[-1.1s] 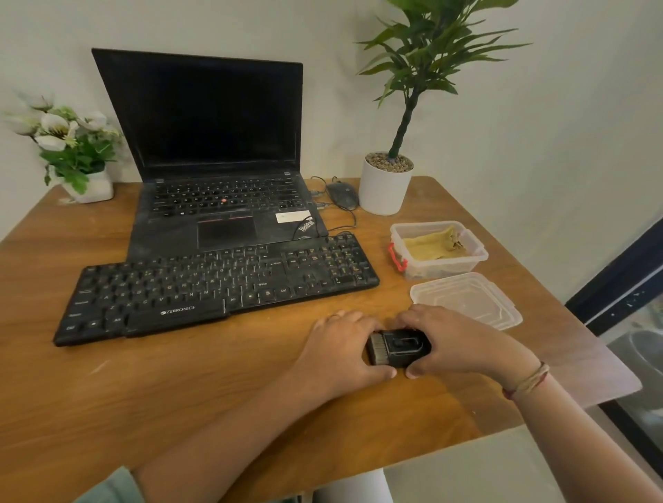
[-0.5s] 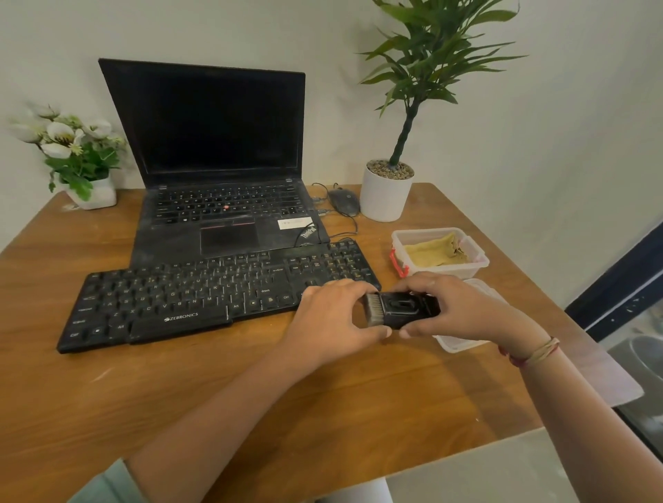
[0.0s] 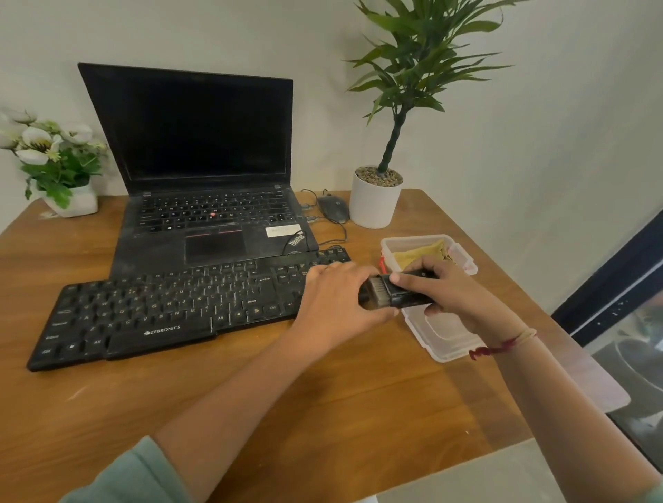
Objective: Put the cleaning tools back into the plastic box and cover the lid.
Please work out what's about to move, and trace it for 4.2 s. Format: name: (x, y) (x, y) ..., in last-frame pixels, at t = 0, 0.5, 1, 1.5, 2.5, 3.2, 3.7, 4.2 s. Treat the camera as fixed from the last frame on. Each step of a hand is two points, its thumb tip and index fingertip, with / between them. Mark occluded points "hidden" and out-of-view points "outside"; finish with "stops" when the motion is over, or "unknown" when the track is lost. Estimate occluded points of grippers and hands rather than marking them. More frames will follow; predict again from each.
black cleaning brush: (399, 290) (441, 246) (441, 247) (430, 260) stops
clear plastic lid: (448, 326) (448, 326) (448, 326) (448, 326) (448, 326) (455, 326) (472, 308) (464, 252)
left hand: (402, 306)/(384, 272) (442, 259)/(422, 231) (436, 258)/(417, 237) (421, 270)/(399, 237) (431, 267)/(423, 246) (424, 348)/(436, 334) (426, 338)/(435, 317) (418, 251)/(414, 249)
right hand: (390, 277)/(398, 279) (430, 239)/(437, 233) (432, 241)/(432, 233) (433, 236)/(432, 242) (456, 254)/(441, 252) (482, 311)/(483, 310) (512, 299)/(505, 313) (533, 231)/(498, 249)

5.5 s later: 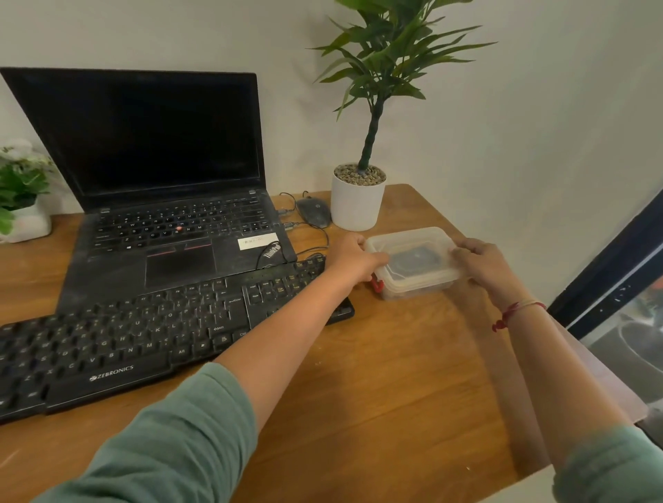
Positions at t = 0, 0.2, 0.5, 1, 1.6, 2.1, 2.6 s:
black cleaning brush: (413, 261) (413, 261) (413, 261) (413, 261) (413, 261) (413, 261) (406, 250)
clear plastic lid: (415, 256) (414, 258) (414, 258) (415, 258) (415, 257) (414, 257) (407, 244)
clear plastic box with red latches: (416, 269) (416, 269) (416, 269) (416, 269) (415, 269) (415, 268) (407, 255)
left hand: (388, 255)/(373, 243) (386, 255)/(377, 252) (384, 257)/(374, 250) (384, 255)/(370, 253) (376, 256)/(364, 237) (412, 285)/(391, 247) (387, 265)/(387, 251)
right hand: (454, 247)/(442, 246) (450, 245)/(440, 246) (447, 248)/(446, 252) (446, 252)/(448, 250) (456, 248)/(450, 240) (459, 259)/(455, 239) (443, 254)/(431, 245)

